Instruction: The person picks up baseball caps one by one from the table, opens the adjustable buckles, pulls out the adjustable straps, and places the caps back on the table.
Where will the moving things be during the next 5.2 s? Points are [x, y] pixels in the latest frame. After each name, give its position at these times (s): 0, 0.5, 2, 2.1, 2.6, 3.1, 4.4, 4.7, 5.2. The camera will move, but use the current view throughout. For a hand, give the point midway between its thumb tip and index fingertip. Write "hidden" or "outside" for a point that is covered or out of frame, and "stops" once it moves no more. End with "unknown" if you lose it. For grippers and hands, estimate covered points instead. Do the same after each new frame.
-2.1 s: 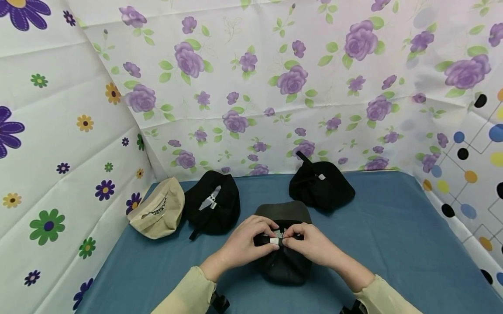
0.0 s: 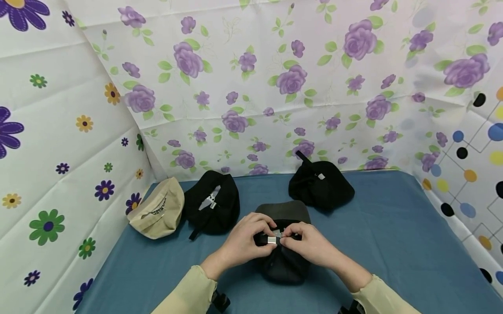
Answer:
left hand: [270, 239] [271, 239] [272, 237] [272, 236] [266, 222] [269, 232] [271, 236] stops

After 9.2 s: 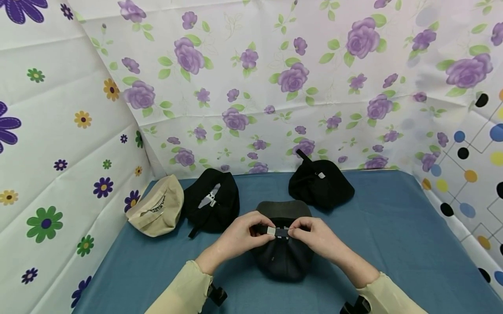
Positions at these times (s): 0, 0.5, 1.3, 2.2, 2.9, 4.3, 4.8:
right hand: [285, 229] [287, 230] [289, 229] [292, 226] [294, 228] [302, 227] [294, 227]

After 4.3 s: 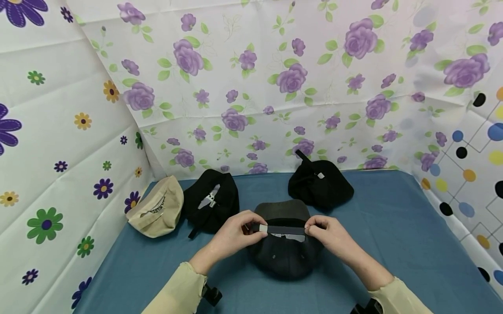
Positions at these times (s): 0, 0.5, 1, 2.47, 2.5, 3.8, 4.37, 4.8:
right hand: [302, 227] [293, 227] [294, 229] [296, 229] [296, 229] [304, 218] [312, 223] [315, 226]

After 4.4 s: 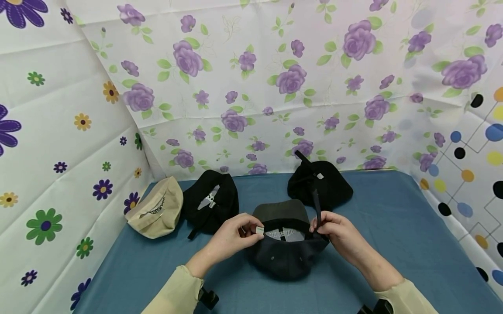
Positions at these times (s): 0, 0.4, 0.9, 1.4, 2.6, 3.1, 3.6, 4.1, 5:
dark gray baseball cap: [284, 240] [284, 240] [283, 241] [283, 241] [282, 241] [281, 240] [282, 241] [282, 240] [364, 230]
right hand: [311, 224] [315, 226] [316, 231] [311, 232] [306, 236] [315, 222] [303, 230] [303, 229] [385, 220]

